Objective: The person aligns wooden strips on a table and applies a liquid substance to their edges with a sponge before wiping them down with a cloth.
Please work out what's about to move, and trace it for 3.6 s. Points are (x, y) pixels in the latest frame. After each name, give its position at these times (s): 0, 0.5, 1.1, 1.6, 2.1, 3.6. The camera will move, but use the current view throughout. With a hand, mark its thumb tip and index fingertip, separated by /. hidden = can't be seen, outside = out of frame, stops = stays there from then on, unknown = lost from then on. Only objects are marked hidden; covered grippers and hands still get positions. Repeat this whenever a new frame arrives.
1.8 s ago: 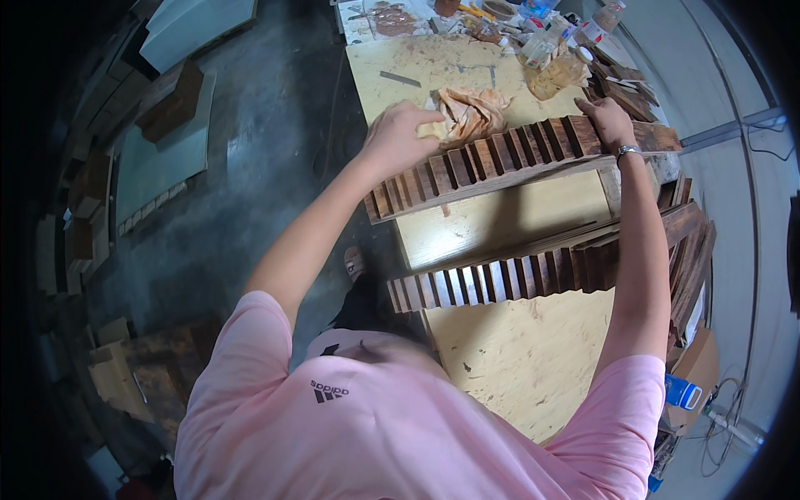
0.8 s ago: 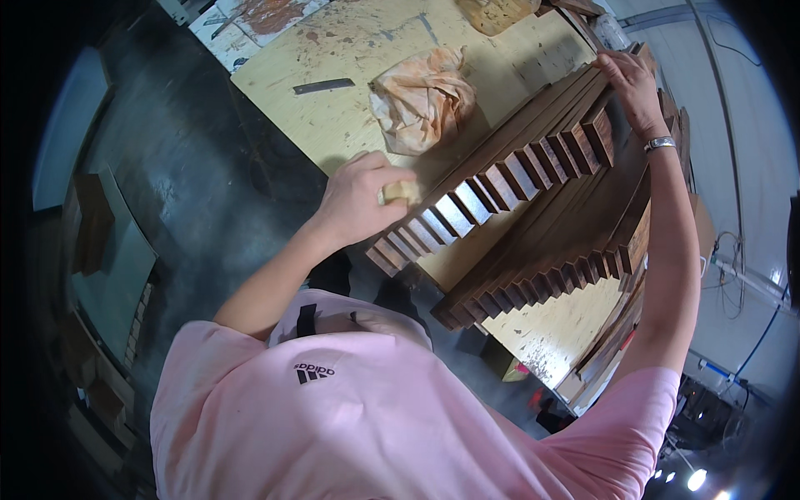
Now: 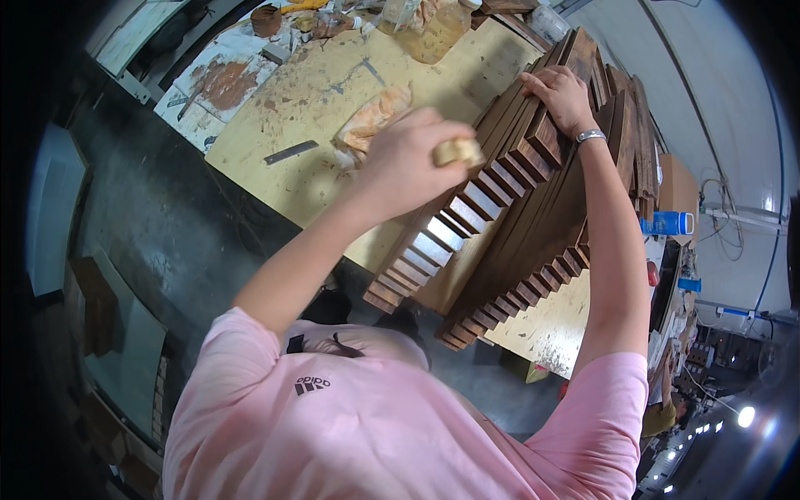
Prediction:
small yellow sponge: (458, 152) (524, 139) (238, 104) stops
orange-stained cloth: (375, 121) (375, 121) (375, 121) (402, 138) (420, 234) (428, 223)
left hand: (458, 169)/(467, 143) (511, 150)/(527, 126) (251, 109)/(241, 91) (409, 138)/(427, 124) (389, 255)/(399, 259) (423, 248)/(443, 241)

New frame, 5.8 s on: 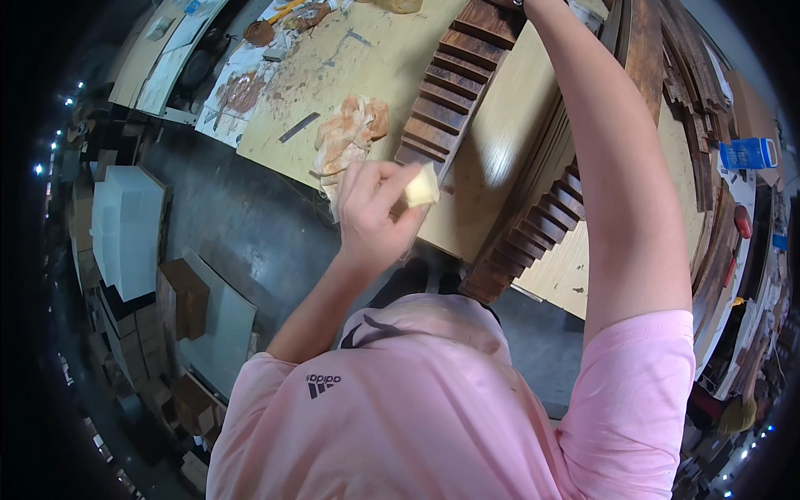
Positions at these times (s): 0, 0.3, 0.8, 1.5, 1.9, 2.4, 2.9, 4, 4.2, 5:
small yellow sponge: (420, 186) (428, 188) (416, 190) (383, 204) (406, 222) (429, 249) (373, 202) hidden hidden (387, 227)
left hand: (413, 205)/(417, 168) (422, 208)/(429, 173) (416, 207)/(421, 175) (379, 220)/(380, 198) (385, 226)/(393, 205) (423, 258)/(423, 235) (389, 232)/(373, 208) (374, 286)/(377, 280) (378, 297)/(383, 293) (387, 324)/(388, 328)
right hand: outside outside outside outside outside outside outside outside outside (409, 296)/(412, 290)

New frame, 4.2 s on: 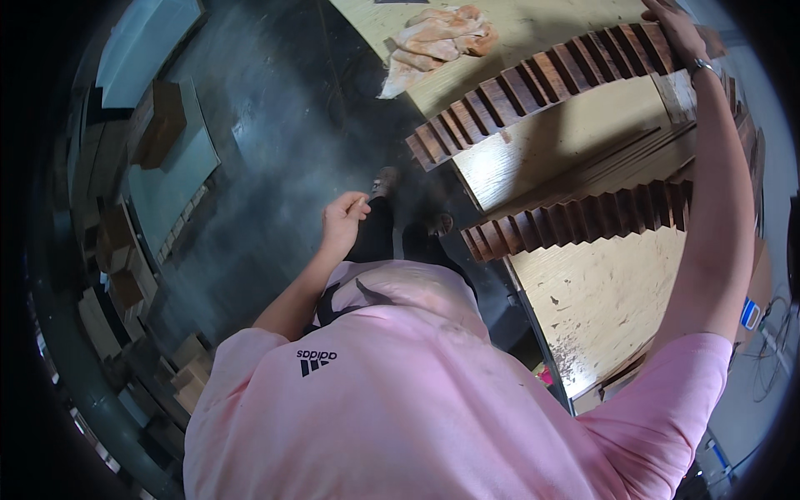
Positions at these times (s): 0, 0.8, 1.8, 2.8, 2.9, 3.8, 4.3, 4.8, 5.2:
small yellow sponge: hidden (398, 144) (435, 159) (299, 32) outside outside stops
orange-stained cloth: (438, 41) (438, 41) (438, 41) (438, 41) (438, 41) (438, 41) (449, 47) (681, 204) (505, 233)
left hand: (361, 200)/(367, 199) (342, 236)/(340, 240) (325, 249)/(326, 243) (305, 256)/(308, 258) (304, 254)/(307, 257) (316, 22)/(321, 24) (450, 67)/(473, 56) (644, 230)/(678, 232) (503, 223)/(522, 220)
right hand: outside/(649, 3) (381, 219)/(385, 216) (425, 167)/(431, 161) (287, 34)/(299, 27) (318, 2)/outside (361, 103)/(368, 100) (503, 266)/(505, 262) (700, 152)/(713, 141) (692, 144)/(704, 132)

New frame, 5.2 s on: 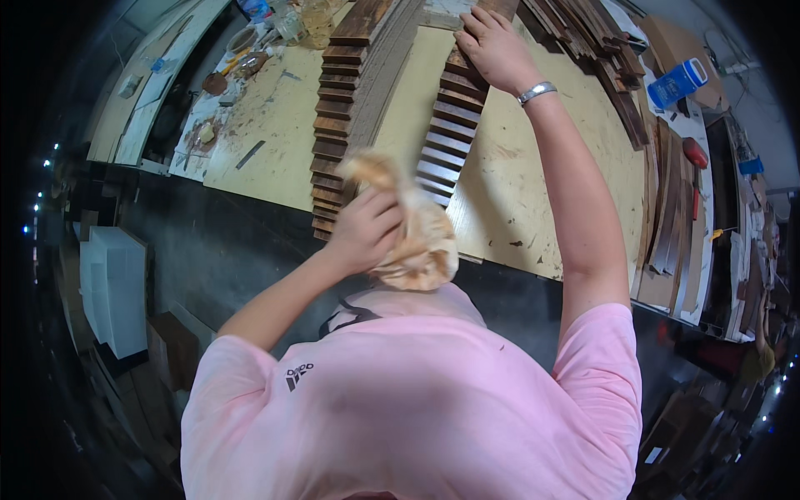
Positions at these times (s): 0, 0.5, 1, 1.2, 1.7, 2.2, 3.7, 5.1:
orange-stained cloth: (410, 237) (440, 233) (453, 193) (405, 249) (371, 225) (409, 202) (409, 235) (285, 122)
left hand: (397, 233)/(404, 220) (425, 261)/(437, 241) (431, 205)/(441, 190) (381, 244)/(394, 235) (372, 255)/(382, 247) (406, 256)/(418, 251) (402, 255)/(410, 250) (315, 168)/(302, 136)

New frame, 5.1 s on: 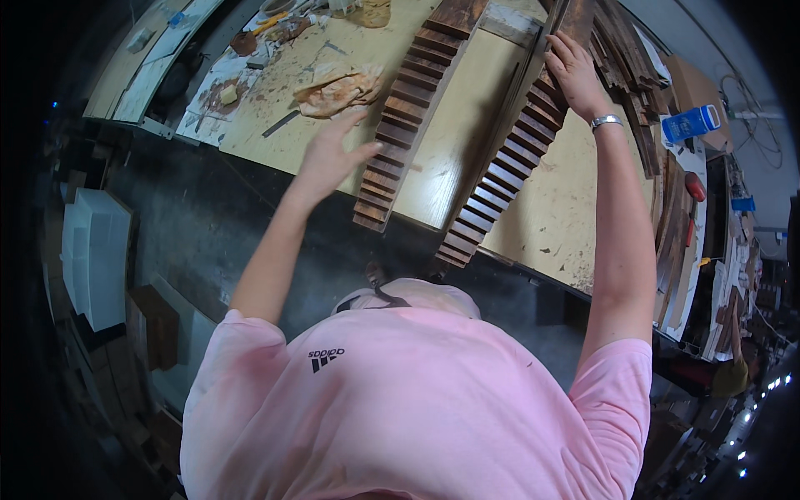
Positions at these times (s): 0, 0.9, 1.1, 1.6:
left hand: (374, 147)/(362, 111) (382, 128)/(398, 125) (361, 132)/(371, 128) (540, 106)/(521, 52)
right hand: (545, 56)/(548, 35) (546, 52)/(548, 33) (548, 53)/(550, 34) (550, 65)/(573, 52)

